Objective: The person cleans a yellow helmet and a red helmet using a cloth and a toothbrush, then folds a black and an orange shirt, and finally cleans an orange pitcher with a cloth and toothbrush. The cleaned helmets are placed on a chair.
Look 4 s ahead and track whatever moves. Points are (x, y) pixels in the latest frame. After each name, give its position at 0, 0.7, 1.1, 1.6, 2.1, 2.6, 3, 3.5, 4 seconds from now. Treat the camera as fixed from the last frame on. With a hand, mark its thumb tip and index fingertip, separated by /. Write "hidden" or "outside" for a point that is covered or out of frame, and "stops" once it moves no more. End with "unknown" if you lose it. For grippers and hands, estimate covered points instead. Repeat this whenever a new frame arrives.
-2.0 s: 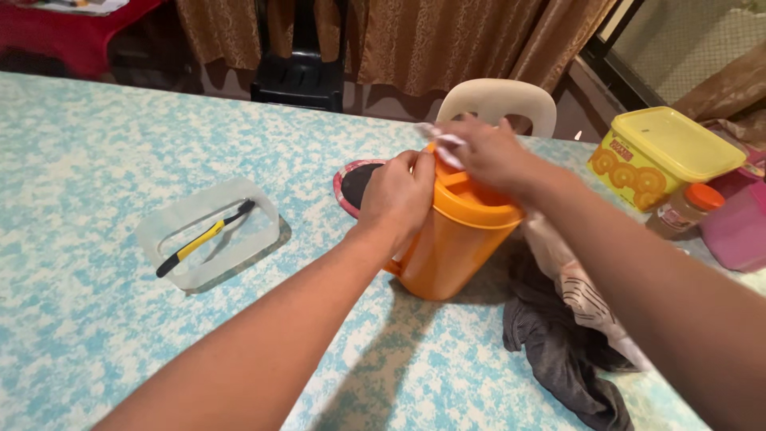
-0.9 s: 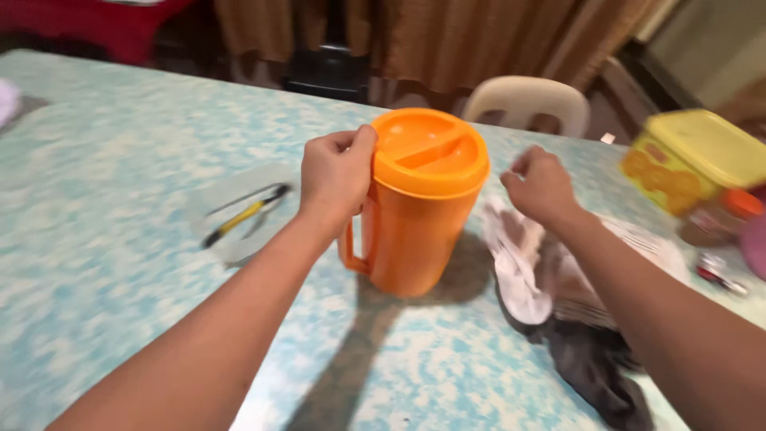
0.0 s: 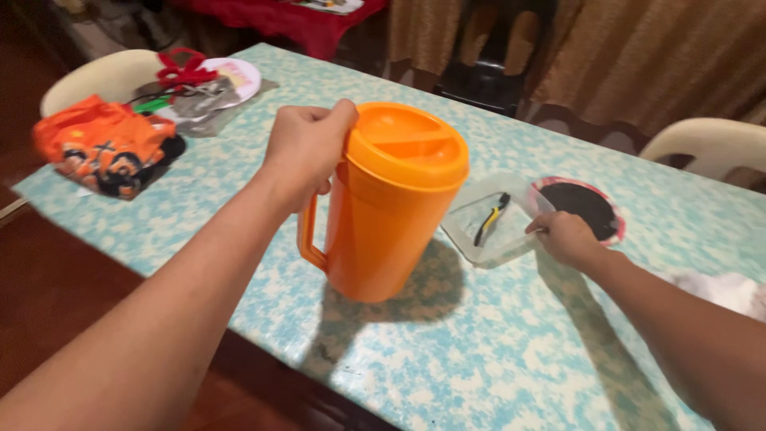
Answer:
orange pitcher: (388, 204) (411, 181) (422, 174) (438, 182) (448, 190) (455, 188) (449, 190) (456, 204) (450, 203)
yellow and black toothbrush: (492, 219) (546, 245) (586, 270) (580, 283) (576, 201) (553, 215) (544, 230) (559, 203) (549, 206)
clear plastic container: (497, 220) (536, 254) stops
left hand: (348, 109)/(348, 149) (400, 105)/(393, 116) (415, 107)/(407, 108) (443, 116)/(431, 111) (470, 128)/(462, 125) (476, 127)/(467, 127) (476, 125)/(467, 126) (493, 146)/(486, 148) (495, 152)/(483, 158)
right hand: (539, 234)/(531, 232) (553, 264)/(568, 262) (605, 302)/(602, 277) (601, 314)/(604, 300) (569, 207)/(578, 209) (575, 222)/(583, 228) (566, 237)/(571, 244) (580, 211)/(585, 218) (569, 217)/(578, 221)

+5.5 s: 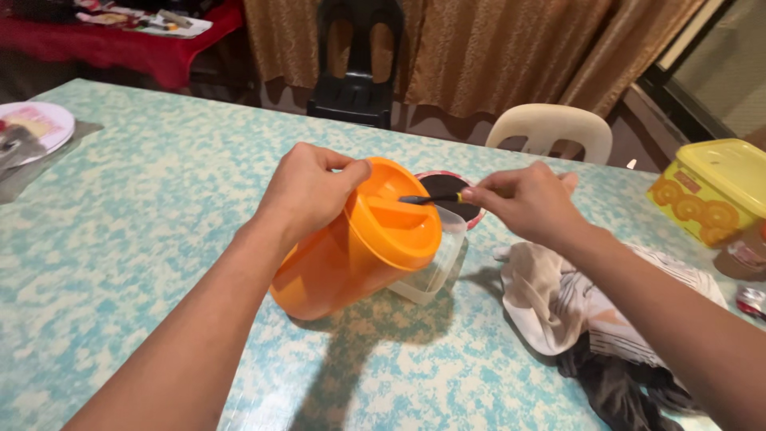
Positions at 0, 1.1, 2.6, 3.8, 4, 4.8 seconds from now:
orange pitcher: (354, 244) (350, 247) (341, 242) (345, 246) (343, 240) (401, 294)
white patterned cloth: (592, 299) (592, 299) (592, 299) (592, 299) (592, 299) (663, 314)
yellow and black toothbrush: (458, 198) (421, 211) (447, 169) (448, 196) (462, 243) (433, 252)
left hand: (363, 170)/(359, 173) (358, 186)/(354, 186) (342, 153)/(334, 184) (318, 160)/(321, 192) (297, 164)/(304, 197) (343, 236)/(349, 237)
right hand: (463, 195)/(472, 198) (437, 210)/(447, 222) (440, 173)/(459, 166) (456, 200)/(452, 218) (477, 239)/(473, 237) (604, 262)/(605, 259)

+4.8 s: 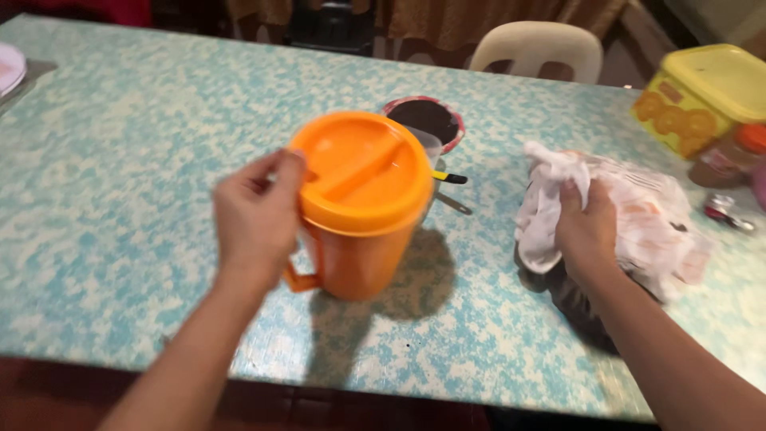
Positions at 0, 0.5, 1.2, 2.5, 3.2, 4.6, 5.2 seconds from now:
orange pitcher: (359, 210) (464, 264) (537, 267) (530, 258) (523, 259) (481, 259) (495, 246)
white patterned cloth: (613, 218) (517, 406) outside outside outside outside outside
left hand: (295, 151)/(305, 156) (473, 158)/(462, 176) (578, 168)/(542, 183) (552, 162)/(523, 184) (536, 163)/(514, 180) (467, 164)/(459, 175) (462, 179)/(452, 183)
right hand: (566, 177)/(569, 176) (490, 163)/(494, 179) (598, 199)/(610, 204) (635, 223)/(609, 237) (603, 207)/(579, 236) (525, 241)/(535, 235) (548, 275)/(535, 231)

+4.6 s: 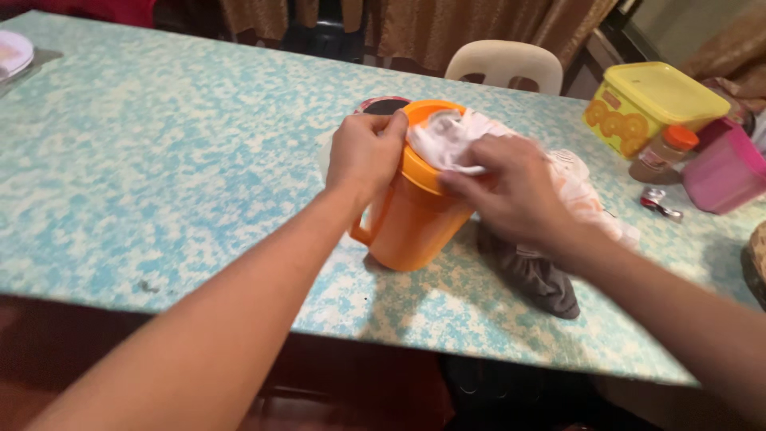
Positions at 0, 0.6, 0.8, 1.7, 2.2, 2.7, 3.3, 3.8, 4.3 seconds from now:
orange pitcher: (416, 201) (427, 187) (431, 194) (414, 209) (381, 193) (365, 209) (443, 158) (516, 101) (526, 132)
white patterned cloth: (527, 168) (542, 209) (555, 203) (545, 210) (548, 218) (532, 209) (532, 202) (583, 218) (578, 232)
left hand: (401, 112)/(399, 128) (394, 122)/(393, 134) (401, 129)/(402, 136) (394, 121)/(387, 131) (317, 132)/(312, 147) (324, 237)/(344, 231) (384, 206)/(404, 197) (446, 171)/(456, 170) (464, 211)/(474, 206)
right hand: (442, 172)/(456, 173) (466, 207)/(463, 179) (489, 158)/(478, 137) (487, 196)/(465, 184) (446, 211)/(432, 209) (428, 178)/(418, 166) (545, 111)/(510, 115) (563, 114)/(526, 102) (533, 177)/(498, 170)

